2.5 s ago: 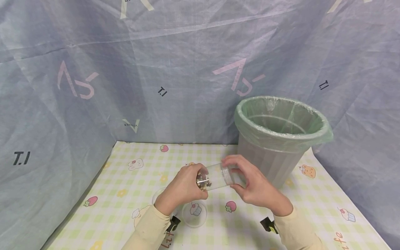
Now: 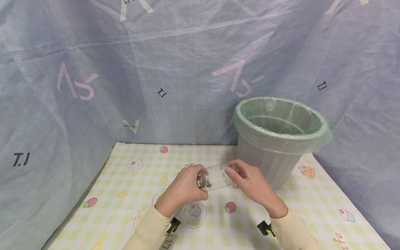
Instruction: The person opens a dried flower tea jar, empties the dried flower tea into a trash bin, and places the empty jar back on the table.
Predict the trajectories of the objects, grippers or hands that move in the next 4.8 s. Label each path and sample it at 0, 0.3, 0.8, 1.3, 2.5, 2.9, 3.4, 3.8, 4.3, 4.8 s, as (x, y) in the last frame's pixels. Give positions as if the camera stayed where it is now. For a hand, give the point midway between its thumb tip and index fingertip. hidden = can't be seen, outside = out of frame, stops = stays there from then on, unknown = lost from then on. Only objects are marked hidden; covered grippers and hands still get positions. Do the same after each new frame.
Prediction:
right hand: (227, 169) (226, 169) (226, 169) (226, 170) (226, 169) (225, 171) (227, 173) (230, 175) (231, 176) (235, 175)

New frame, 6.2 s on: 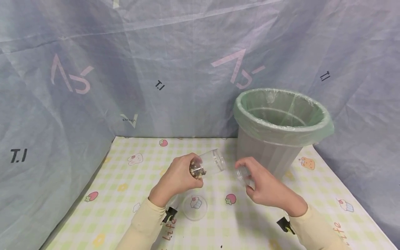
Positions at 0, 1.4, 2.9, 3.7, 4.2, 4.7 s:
clear plastic jar: (207, 164) (204, 161) (204, 161) (202, 159) (200, 157) (198, 155)
clear round jar lid: (243, 175) (251, 202) (251, 209) (252, 210) stops
dried flower tea: (198, 170) (195, 167) (194, 167) (192, 166) (191, 165) (189, 163)
left hand: (201, 173) (198, 171) (198, 169) (196, 169) (196, 167) (196, 165)
right hand: (244, 177) (253, 204) (251, 213) (250, 211) (246, 203) (245, 189)

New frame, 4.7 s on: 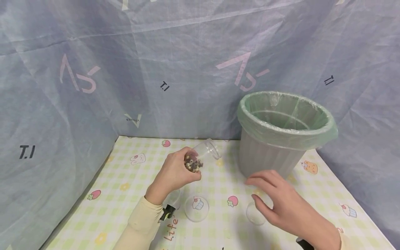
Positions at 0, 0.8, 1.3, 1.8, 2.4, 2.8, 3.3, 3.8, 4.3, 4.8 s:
clear plastic jar: (202, 156) (202, 156) (202, 156) (202, 156) (202, 156) (202, 156) (202, 155) (205, 151) (209, 142) (223, 124)
dried flower tea: (193, 163) (193, 164) (193, 165) (193, 165) (193, 165) (193, 165) (193, 163) (196, 160) (200, 151) (212, 133)
left hand: (199, 165) (199, 166) (199, 166) (199, 166) (199, 167) (199, 167) (199, 165) (202, 161) (207, 152) (219, 135)
right hand: (249, 191) (290, 142) (294, 136) (296, 137) stops

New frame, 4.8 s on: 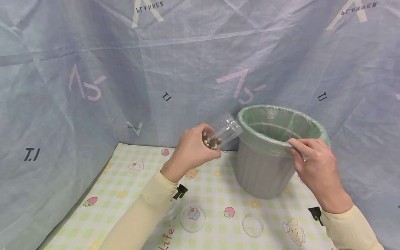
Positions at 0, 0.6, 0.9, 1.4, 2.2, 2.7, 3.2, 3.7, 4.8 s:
clear plastic jar: (221, 133) (233, 118) (236, 111) (241, 102) (254, 94) (259, 93) (261, 94) (266, 100) (273, 114)
dried flower tea: (211, 141) (222, 128) (224, 121) (229, 112) (241, 104) (246, 102) (247, 102) (253, 107) (268, 117)
left hand: (217, 144) (225, 128) (226, 123) (227, 115) (238, 106) (243, 104) (245, 102) (251, 104) (262, 105)

